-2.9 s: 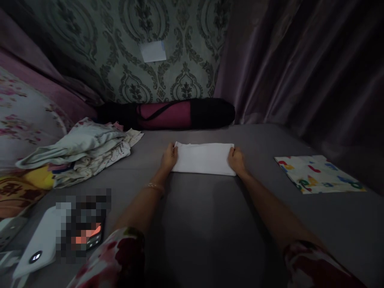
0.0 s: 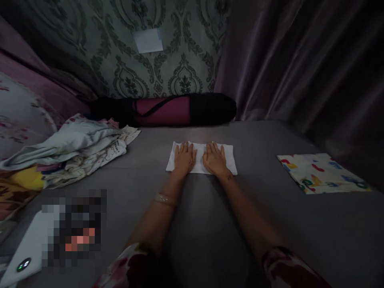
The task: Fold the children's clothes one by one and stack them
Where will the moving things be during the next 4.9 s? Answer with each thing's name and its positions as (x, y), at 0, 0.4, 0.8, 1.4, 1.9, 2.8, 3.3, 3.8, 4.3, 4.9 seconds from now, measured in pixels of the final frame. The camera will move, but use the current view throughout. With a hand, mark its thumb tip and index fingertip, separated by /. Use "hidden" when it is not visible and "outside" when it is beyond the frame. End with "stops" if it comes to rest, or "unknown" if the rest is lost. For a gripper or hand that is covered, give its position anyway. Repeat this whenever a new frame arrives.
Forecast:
right hand: (205, 153)/(207, 144) (207, 154)/(210, 146) (213, 154)/(218, 147) (220, 152)/(225, 146) (220, 151)/(224, 145) (202, 153)/(206, 145) (190, 152)/(195, 144) (181, 153)/(186, 145) (167, 156)/(173, 147) (196, 155)/(200, 147)

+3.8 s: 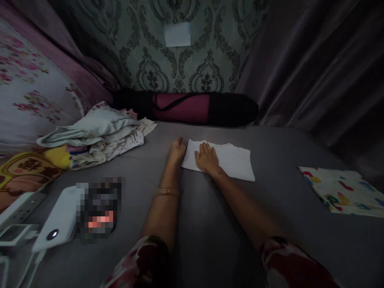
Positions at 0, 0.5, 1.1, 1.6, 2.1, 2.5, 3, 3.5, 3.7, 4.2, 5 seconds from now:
folded white child's top: (219, 159) (219, 159) (219, 159) (219, 159) (219, 159) (217, 160) (222, 157) (230, 137) (227, 152) (226, 162) (218, 161)
left hand: (181, 143)/(183, 138) (180, 142)/(183, 138) (207, 153)/(208, 147) (206, 151)/(205, 146) unknown
right hand: (196, 152)/(202, 144) (183, 153)/(188, 145) (211, 155)/(216, 148) (231, 152)/(225, 148) (242, 151)/(238, 147) (241, 151)/(238, 147) (247, 146)/(244, 144) (260, 141)/(256, 138) (257, 157)/(253, 155) (255, 166)/(251, 164) (219, 157)/(219, 148)

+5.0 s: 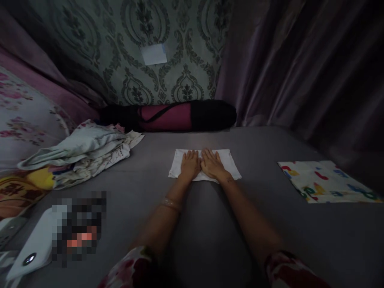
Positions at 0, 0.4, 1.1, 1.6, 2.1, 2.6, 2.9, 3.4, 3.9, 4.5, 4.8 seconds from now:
left hand: (199, 158)/(198, 152) (200, 159)/(197, 153) (191, 156)/(187, 151) (197, 157)/(192, 151) (198, 158)/(191, 152) (194, 157)/(187, 152) (188, 156)/(181, 152) (188, 154)/(183, 151) (180, 149)/(177, 148) (175, 147)/(173, 145) (181, 149)/(181, 147)
right hand: (202, 161)/(202, 152) (202, 162)/(202, 154) (195, 160)/(196, 152) (202, 158)/(203, 149) unknown

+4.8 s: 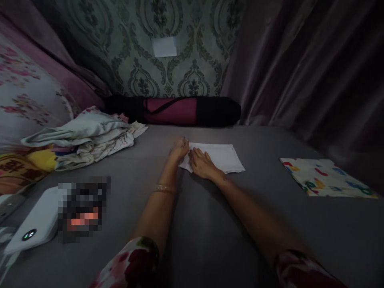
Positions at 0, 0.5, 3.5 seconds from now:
folded white child's top: (212, 157) (212, 157) (324, 173)
left hand: (187, 140)/(185, 139) (200, 151)/(194, 146) (281, 154)/(279, 154)
right hand: (190, 161)/(190, 151) (207, 153)/(211, 147) (351, 169)/(361, 165)

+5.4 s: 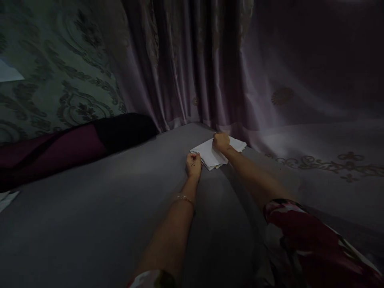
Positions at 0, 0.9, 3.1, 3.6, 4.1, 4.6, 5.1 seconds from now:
off-white long-sleeved baby shirt: hidden outside hidden outside (20, 195) (119, 181) (153, 183)
right hand: (215, 140)/(214, 139) (189, 158)/(189, 157) (124, 189)/(126, 189) (125, 189)/(126, 190) (76, 185)/(80, 163) (123, 149)/(132, 152) (165, 165)/(167, 167)

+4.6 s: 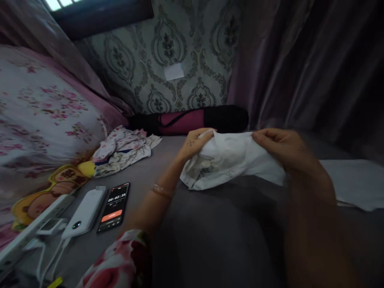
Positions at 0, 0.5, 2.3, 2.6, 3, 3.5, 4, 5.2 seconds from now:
off-white long-sleeved baby shirt: (225, 158) (238, 174) (234, 170) (234, 170) (231, 169) (231, 169) (218, 154) (217, 148)
left hand: (214, 132)/(215, 133) (227, 154)/(234, 153) (219, 157)/(220, 152) (217, 153)/(218, 154) (211, 143)/(212, 144) (214, 141)/(211, 145) (191, 126)/(189, 129) (190, 109)/(188, 112)
right hand: (251, 134)/(250, 140) (260, 165)/(260, 168) (252, 147)/(255, 151) (250, 147)/(251, 152) (250, 146)/(251, 152) (249, 149)/(249, 154) (242, 124)/(243, 126) (251, 111)/(253, 111)

